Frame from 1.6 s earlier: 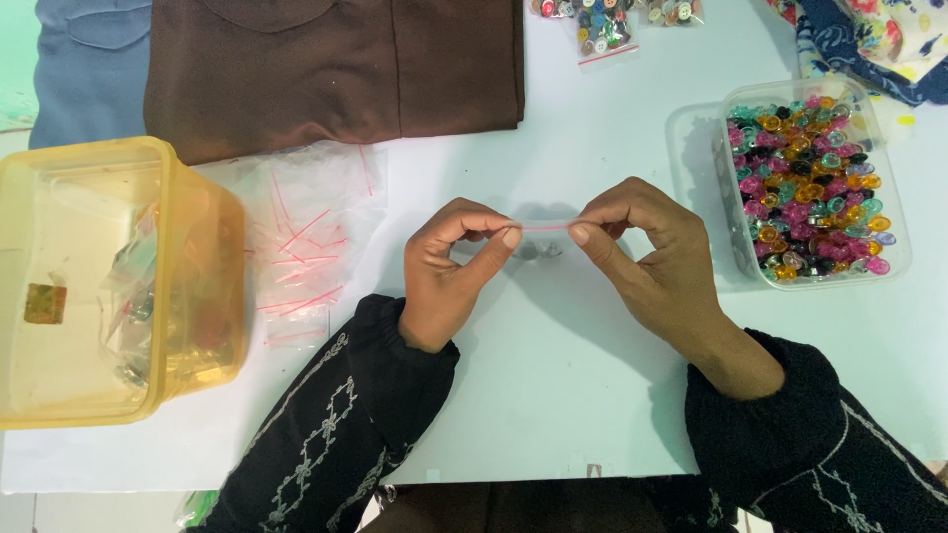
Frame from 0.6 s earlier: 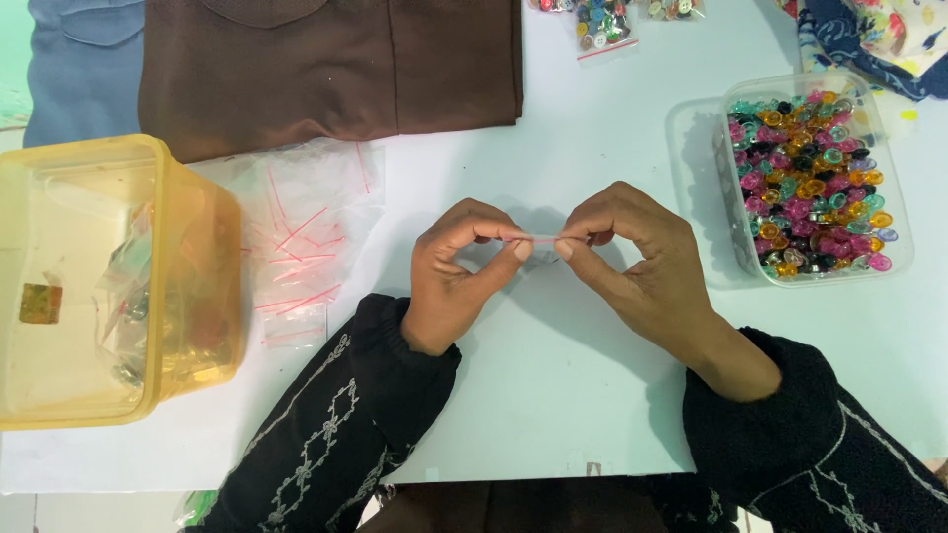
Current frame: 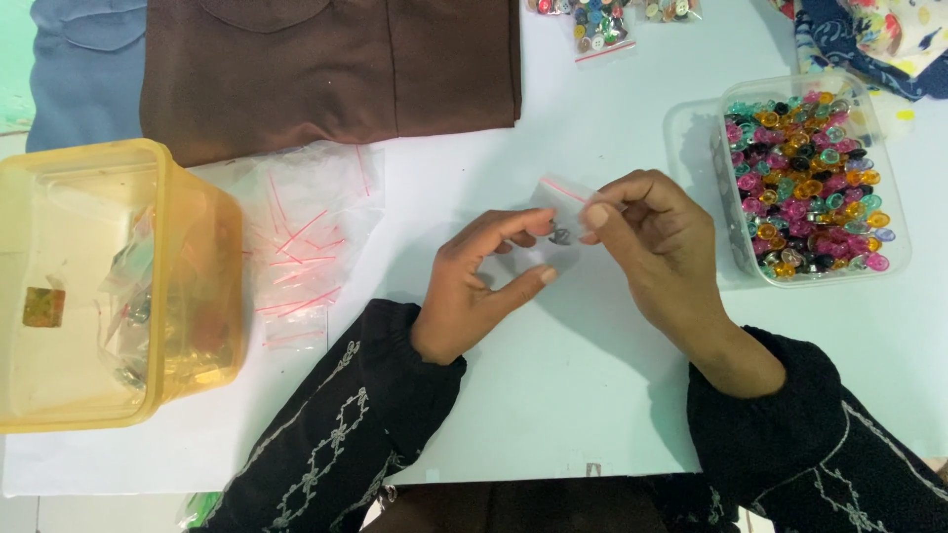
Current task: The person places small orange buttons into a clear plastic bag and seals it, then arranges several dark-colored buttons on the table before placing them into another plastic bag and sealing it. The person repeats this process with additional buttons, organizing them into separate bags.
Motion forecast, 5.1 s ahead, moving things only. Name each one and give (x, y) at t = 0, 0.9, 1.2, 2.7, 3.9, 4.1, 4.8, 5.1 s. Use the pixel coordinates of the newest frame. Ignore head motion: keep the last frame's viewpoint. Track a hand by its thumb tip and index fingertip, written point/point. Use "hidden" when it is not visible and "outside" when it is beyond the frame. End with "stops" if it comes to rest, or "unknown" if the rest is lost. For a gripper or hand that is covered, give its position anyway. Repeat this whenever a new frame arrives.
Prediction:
small clear zip bag of dark buttons: (564, 216) (538, 259) (536, 263) (559, 208) (555, 225) (559, 231) (536, 224) (537, 233)
left hand: (556, 269)/(547, 213) (529, 241)/(531, 235) (528, 244)/(530, 237) (537, 250)/(523, 197) (488, 207)/(507, 184) (532, 245)/(522, 191) (528, 246)/(517, 192) (540, 248)/(541, 214)
right hand: (592, 208)/(589, 207) (557, 236)/(560, 233) (554, 243)/(558, 238) (546, 256)/(550, 233) (580, 217)/(578, 204) (586, 219)/(583, 199) (559, 243)/(564, 252) (553, 256)/(558, 261)

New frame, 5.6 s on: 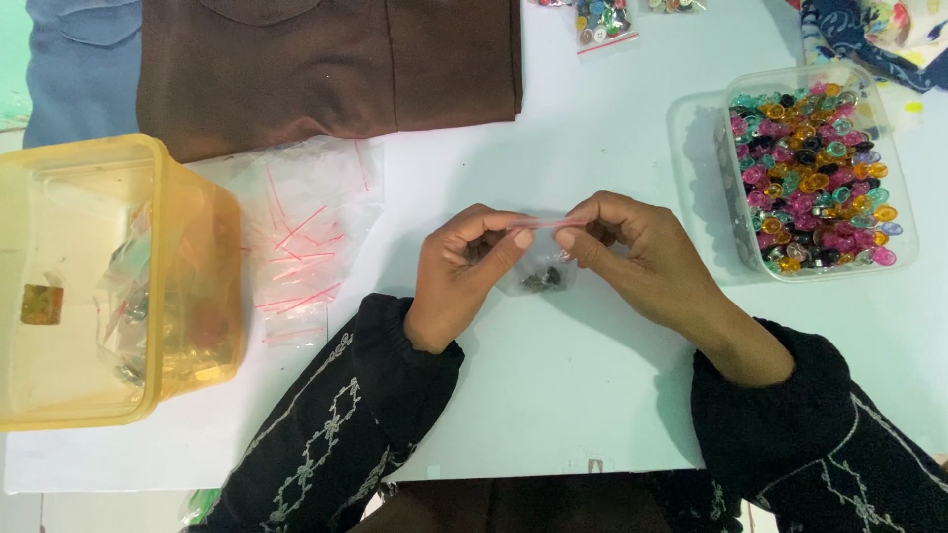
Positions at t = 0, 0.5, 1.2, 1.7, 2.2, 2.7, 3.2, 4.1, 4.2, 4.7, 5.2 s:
small clear zip bag of dark buttons: (541, 258) (540, 268) (544, 263) (544, 273) (547, 284) (553, 258) (562, 221) (563, 215) (563, 211) (558, 209) (563, 203)
left hand: (532, 229)/(538, 220) (528, 232)/(528, 230) (526, 230)/(540, 240) (533, 235)/(534, 236) (539, 241)/(539, 246) (577, 291)/(553, 209) (474, 203)/(490, 162) (515, 223)/(530, 205) (518, 224)/(527, 193) (526, 232)/(528, 188) (528, 229)/(520, 174)
right hand: (562, 239)/(559, 239) (560, 229)/(558, 235) (569, 226)/(554, 236) (568, 225)/(561, 234) (555, 238)/(553, 241) (576, 222)/(570, 226) (625, 187)/(590, 189) (575, 231)/(557, 223) (576, 227)/(558, 216) (562, 242)/(554, 211) (579, 218)/(576, 172)

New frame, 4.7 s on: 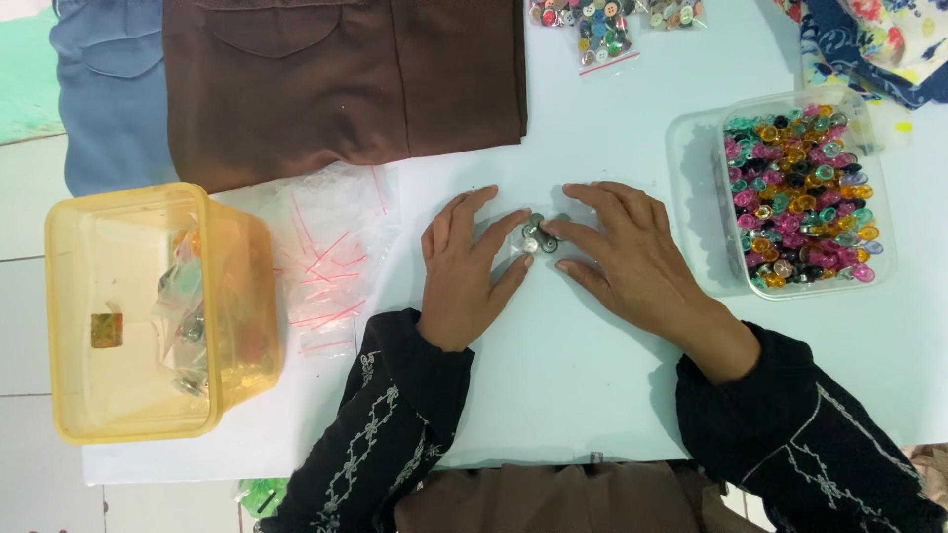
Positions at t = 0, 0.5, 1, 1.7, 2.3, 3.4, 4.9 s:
small clear zip bag of dark buttons: (557, 231) (561, 227) (569, 248) (557, 270) (561, 248) (550, 258) (538, 254)
left hand: (527, 253)/(528, 214) (529, 251)/(521, 201) (516, 247)/(524, 241) (519, 247)/(527, 232) (525, 251)/(521, 248) (548, 286)/(540, 217) (540, 267)/(536, 228)
right hand: (561, 260)/(554, 230) (576, 238)/(573, 196) (592, 239)/(571, 234) (558, 279)/(562, 272) (573, 248)/(564, 216) (565, 272)/(561, 206) (552, 285)/(554, 248)

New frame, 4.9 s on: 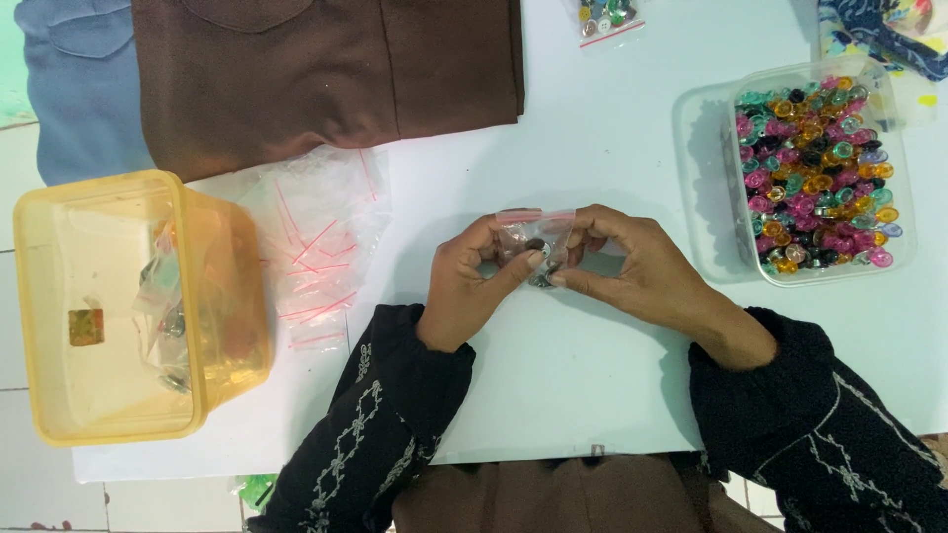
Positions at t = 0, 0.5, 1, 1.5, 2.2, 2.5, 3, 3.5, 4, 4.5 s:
small clear zip bag of dark buttons: (536, 246) (537, 241) (543, 245) (541, 267) (543, 289) (545, 293) (546, 270) (543, 271) (572, 216) (543, 236)
left hand: (539, 260)/(534, 218) (548, 280)/(530, 207) (534, 255)/(539, 230) (539, 254)/(540, 240) (548, 257)/(546, 252) (549, 266)/(549, 262) (528, 242)/(530, 240) (526, 239)/(531, 240) (504, 235)/(513, 224) (519, 237)/(533, 208)
right hand: (551, 278)/(553, 240) (560, 260)/(555, 226) (568, 243)/(559, 232) (572, 238)/(564, 235) (553, 264)/(552, 258) (555, 262)/(552, 266) (576, 235)/(571, 240) (576, 234)/(570, 237) (587, 217)/(584, 216) (573, 248)/(554, 252)

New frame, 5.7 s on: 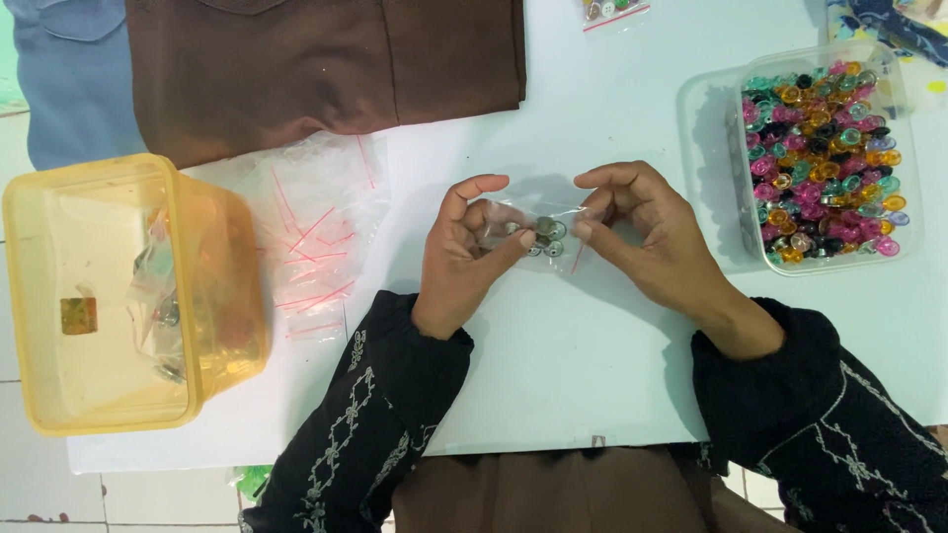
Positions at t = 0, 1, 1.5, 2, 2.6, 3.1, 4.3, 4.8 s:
small clear zip bag of dark buttons: (533, 232) (531, 233) (548, 240) (548, 249) (533, 235) (540, 236) (535, 254) (538, 261)
left hand: (535, 238)/(507, 182) (545, 247)/(537, 220) (537, 241)/(545, 233) (550, 264)/(544, 209) (558, 277)/(542, 206) (554, 278)/(544, 219) (532, 232)/(544, 224) (525, 225)/(535, 225)
right hand: (581, 229)/(580, 177) (568, 249)/(572, 173) (579, 222)/(578, 214) (571, 238)/(565, 217) (558, 252)/(555, 232) (562, 243)/(562, 250) (566, 230)/(566, 244) (570, 227)/(565, 240)

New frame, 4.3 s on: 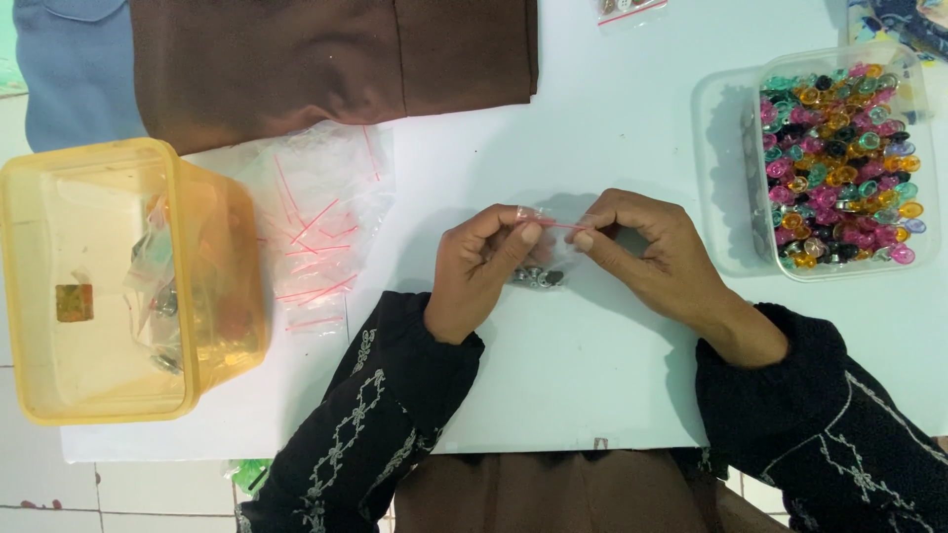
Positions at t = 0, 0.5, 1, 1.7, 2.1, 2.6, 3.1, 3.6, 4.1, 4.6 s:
small clear zip bag of dark buttons: (544, 252) (546, 260) (554, 253) (557, 257) (557, 265) (557, 269) (559, 272) (594, 189) (539, 224) (523, 234)
left hand: (541, 229)/(553, 222) (534, 222)/(544, 222) (537, 223)/(535, 210) (541, 229)/(535, 218) (545, 232)/(540, 223) (547, 232)/(548, 223) (554, 234)/(553, 228) (519, 213)/(514, 186) (510, 220)/(513, 174) (508, 210)/(502, 162)
right hand: (576, 228)/(576, 243) (580, 225)/(574, 238) (587, 215)/(580, 215) (581, 220)/(578, 216) (574, 228)/(571, 223) (569, 234)/(572, 227) (572, 238)/(572, 232) (621, 197)/(624, 190) (588, 230)/(568, 238) (590, 221)/(571, 216)

